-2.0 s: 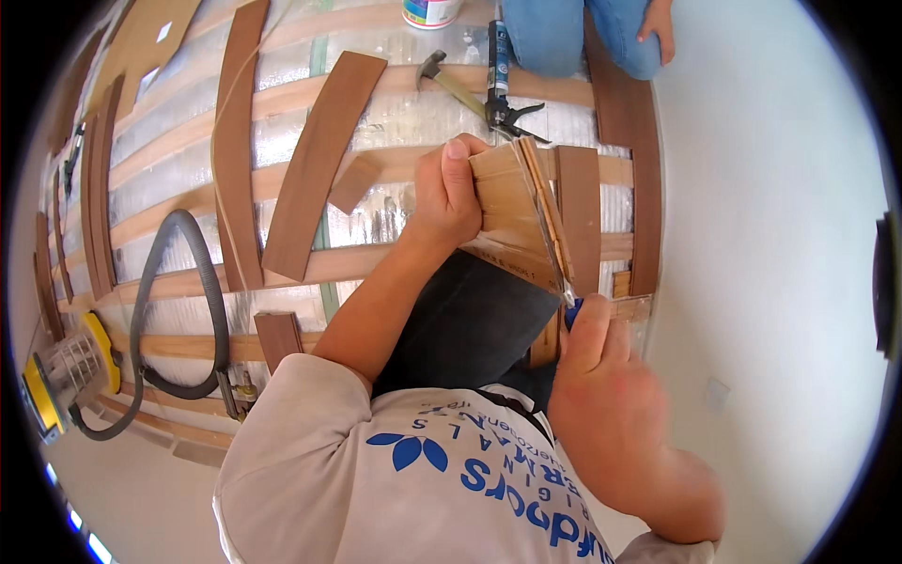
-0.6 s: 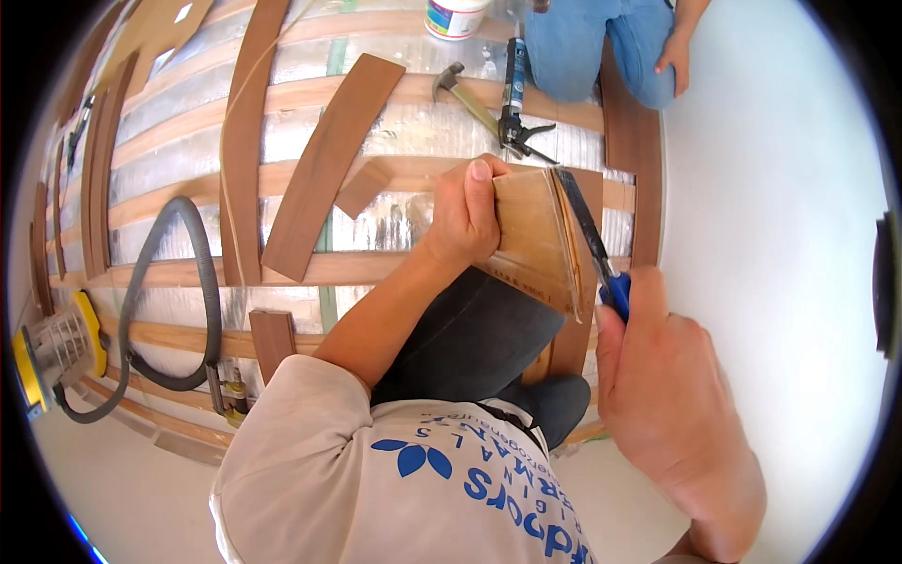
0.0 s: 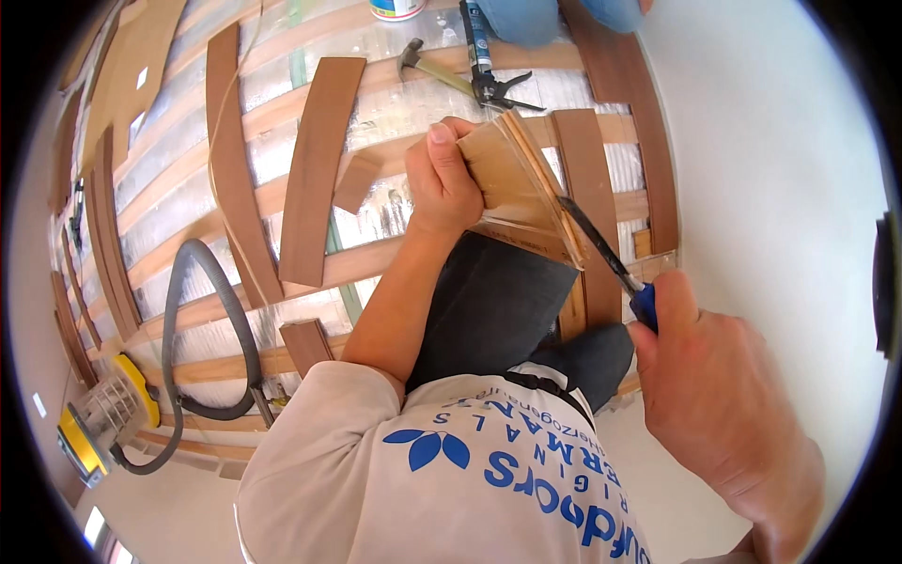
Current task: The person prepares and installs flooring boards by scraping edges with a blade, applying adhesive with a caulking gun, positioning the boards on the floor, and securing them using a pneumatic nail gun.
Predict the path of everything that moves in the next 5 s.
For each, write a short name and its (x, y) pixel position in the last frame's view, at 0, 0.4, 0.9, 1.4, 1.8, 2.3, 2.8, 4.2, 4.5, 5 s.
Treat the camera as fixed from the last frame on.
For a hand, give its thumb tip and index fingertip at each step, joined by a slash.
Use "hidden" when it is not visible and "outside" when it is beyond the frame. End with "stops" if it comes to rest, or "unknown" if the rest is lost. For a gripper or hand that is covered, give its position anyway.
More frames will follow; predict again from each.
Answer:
short brown flooring board: (519, 195) (521, 200) (513, 195) (506, 201) (500, 193) (501, 194) (513, 181) (518, 182) (505, 173) (511, 178)
blue-handled utility knife: (637, 293) (637, 331) (630, 316) (610, 325) (598, 318) (604, 301) (606, 286) (592, 240) (578, 221) (633, 281)
left hand: (441, 123)/(483, 146) (469, 126)/(502, 145) (430, 116)/(470, 143) (425, 123)/(466, 148) (417, 129)/(461, 139) (423, 132)/(457, 144) (429, 116)/(465, 134) (436, 127)/(467, 142) (431, 122)/(464, 129) (427, 117)/(462, 130)
right hand: (647, 340)/(671, 326) (671, 387)/(692, 379) (624, 341)/(635, 313) (604, 346)/(617, 313) (592, 344)/(612, 299) (594, 336)/(608, 288) (605, 303)/(623, 256) (591, 275)/(625, 247) (614, 248)/(624, 217) (620, 306)/(641, 264)

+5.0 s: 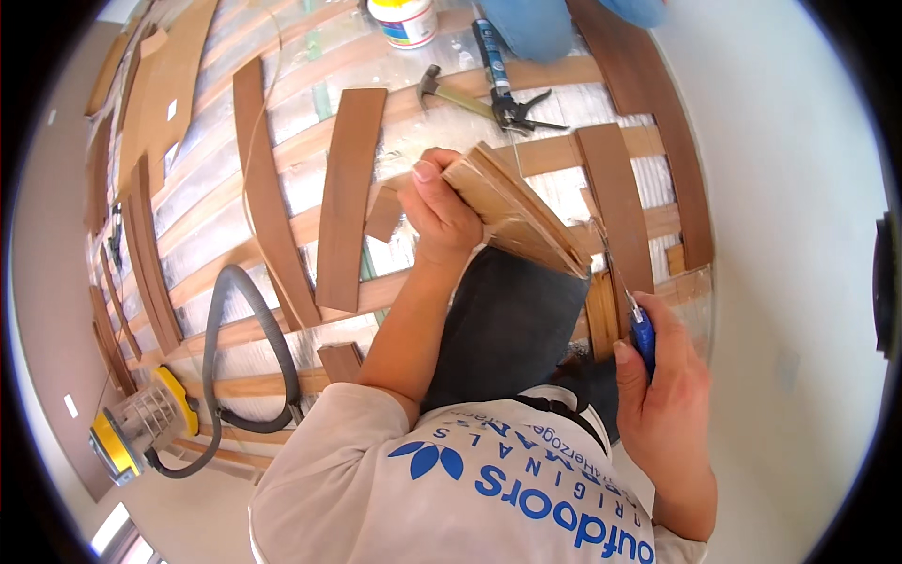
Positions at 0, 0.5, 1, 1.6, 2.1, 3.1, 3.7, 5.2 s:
short brown flooring board: (514, 214) (507, 214) (498, 183) (465, 171) (359, 233) (369, 228) (360, 236) (737, 356)
blue-handled utility knife: (637, 317) (625, 336) (615, 287) (640, 249) (584, 215) (562, 202) (556, 172) (519, 295)
left hand: (423, 162)/(465, 167) (415, 167)/(463, 175) (411, 152)/(457, 157) (382, 150)/(425, 151) (316, 199)/(340, 189) (288, 193)/(330, 194) (278, 196)/(327, 200) (853, 288)/(836, 346)
right hand: (623, 344)/(646, 299) (624, 362)/(631, 322) (622, 319)/(637, 272) (636, 268)/(663, 225) (585, 228)/(597, 211) (568, 213)/(569, 194) (568, 175)/(568, 173) (697, 414)/(692, 387)

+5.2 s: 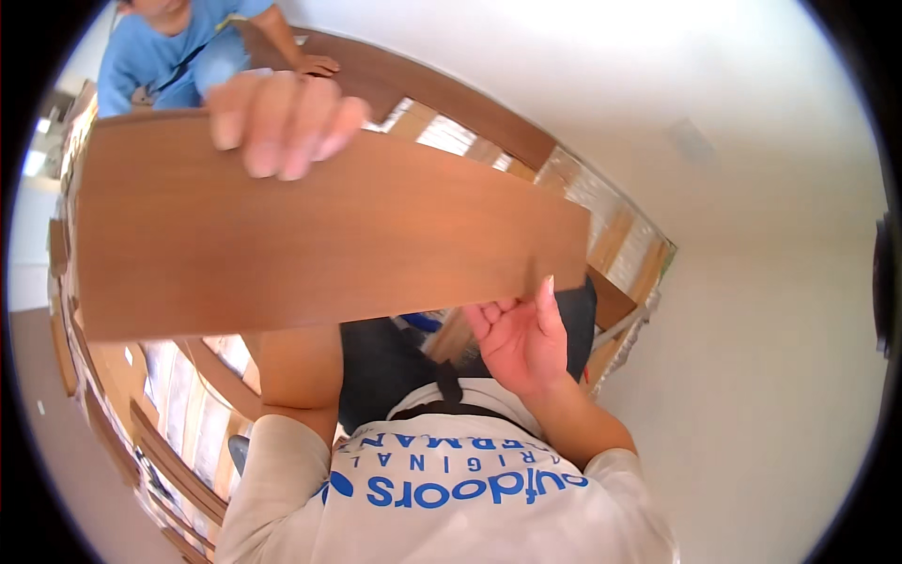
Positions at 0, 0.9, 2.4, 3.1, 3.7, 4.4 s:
short brown flooring board: (338, 228) (606, 219) (599, 209) (599, 210) (596, 205) (595, 186)
left hand: (219, 118)/(228, 157) (561, 193)/(561, 207) (555, 186)/(560, 207) (558, 183)/(559, 206) (556, 183)/(560, 206) (553, 192)/(557, 209)
right hand: (552, 284)/(508, 268) (650, 263)/(643, 258) (641, 257)/(630, 260) (641, 256)/(631, 260) (626, 249)/(619, 258) (559, 185)/(547, 172)

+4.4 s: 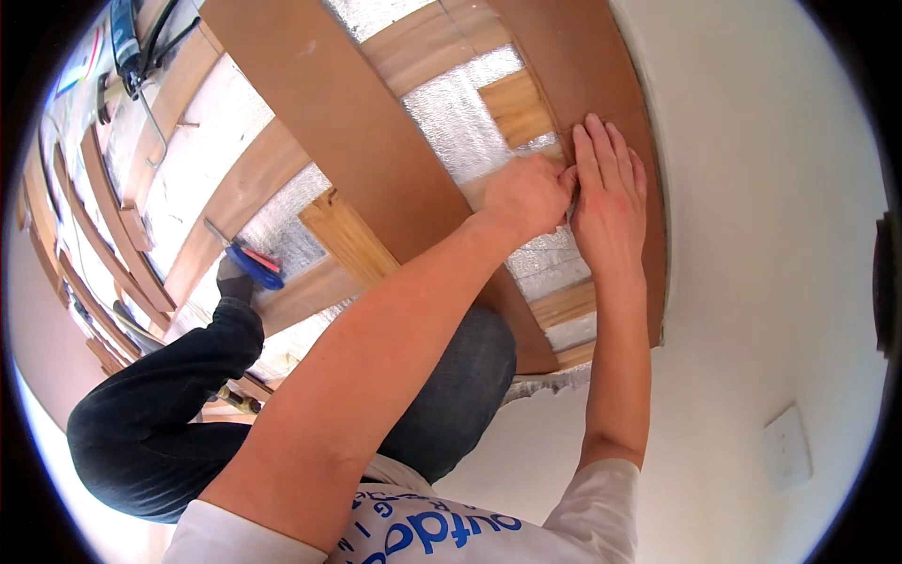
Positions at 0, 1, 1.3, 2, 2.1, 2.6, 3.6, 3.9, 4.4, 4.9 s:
short brown flooring board: (645, 233) (629, 227) (630, 230) (630, 237) (630, 237) (627, 231) (638, 240) (637, 240) (636, 244) (631, 224)
left hand: (570, 171)/(556, 199) (580, 161)/(557, 190) (584, 164)/(560, 193) (585, 166)/(561, 195) (586, 165)/(561, 195) (586, 166)/(560, 197) (586, 165)/(563, 193) (587, 164)/(562, 190) (498, 191)/(472, 175) (67, 328)/(80, 323)
right hand: (588, 173)/(585, 133) (592, 226)/(643, 207) (582, 229)/(638, 202) (588, 228)/(631, 199) (588, 228)/(631, 199) (589, 229)/(631, 200) (587, 227)/(628, 198) (585, 224)/(627, 196) (585, 218)/(633, 190) (588, 225)/(651, 185)

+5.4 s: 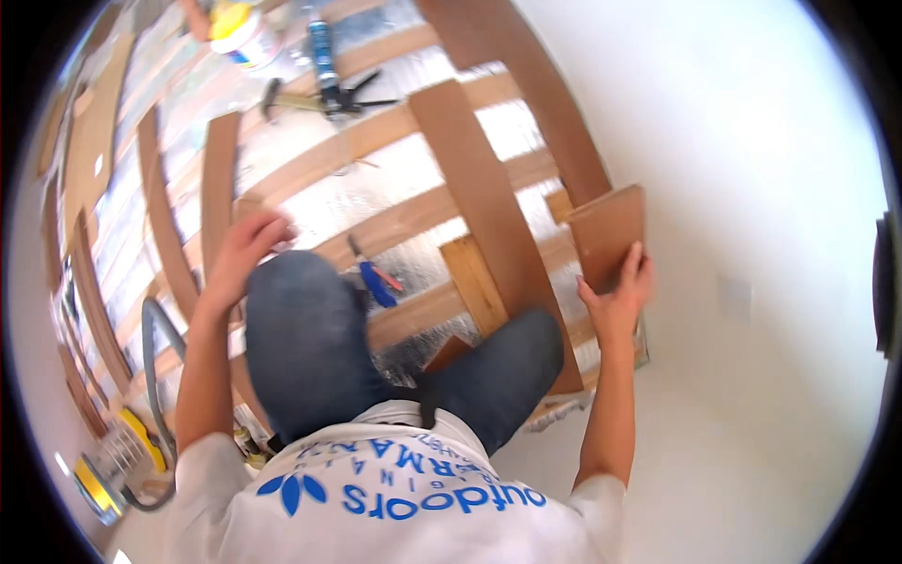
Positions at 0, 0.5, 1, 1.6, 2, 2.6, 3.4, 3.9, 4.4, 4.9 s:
short brown flooring board: (609, 237) (209, 105) (116, 205) (203, 141) (192, 133) (210, 140) (191, 152) (192, 142) (205, 133) (121, 212)
black caulking gun with adhesive tube: (326, 68) (326, 68) (326, 68) (331, 70) outside (163, 251) (313, 237) (425, 263) (249, 303) (372, 126)
left hand: (282, 225)/(291, 226) (159, 160)/(169, 124) (100, 214)/(115, 193) (186, 157)/(186, 152) (182, 154)/(181, 133) (203, 153)/(200, 120) (177, 156)/(192, 134) (173, 161)/(193, 129) (192, 146)/(197, 121) (74, 258)/(81, 219)
right hand: (583, 280)/(638, 241) (295, 182)/(277, 93) (376, 112)/(366, 89) (382, 112)/(369, 87) (486, 115)/(498, 18) outside/(493, 552) (572, 563)/(618, 502) outside/(642, 515) unknown

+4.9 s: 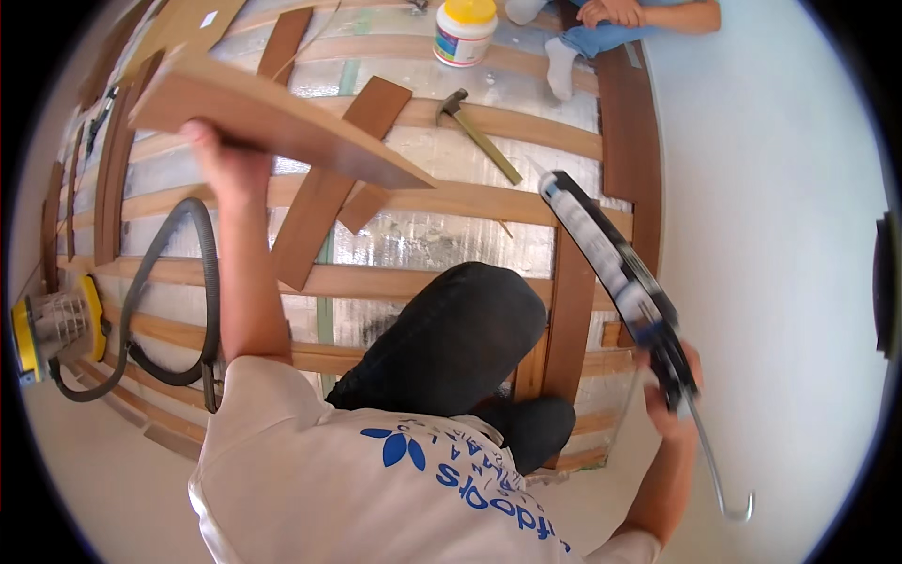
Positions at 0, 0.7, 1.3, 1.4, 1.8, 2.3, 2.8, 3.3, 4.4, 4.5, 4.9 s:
short brown flooring board: (275, 124) (256, 166) (635, 309) (639, 332) (606, 411) (609, 411) (606, 403) stops
black caulking gun with adhesive tube: (623, 282) (455, 180) (461, 187) stops
left hand: (178, 132)/(207, 87) (105, 159)/(127, 121) (665, 179)/(662, 180) (674, 218)/(669, 220) (615, 357)/(602, 356) (609, 373)/(594, 374) (612, 365)/(595, 373) (610, 365)/(595, 375) (610, 366)/(595, 374) (610, 366)/(595, 374) (635, 342)/(635, 334)
right hand: (650, 387)/(663, 339) (455, 235)/(450, 224) (600, 367)/(600, 349) (605, 388)/(605, 373) (594, 451)/(591, 444) (598, 455)/(596, 449) (587, 445)/(584, 437) (586, 440)/(574, 435) stops

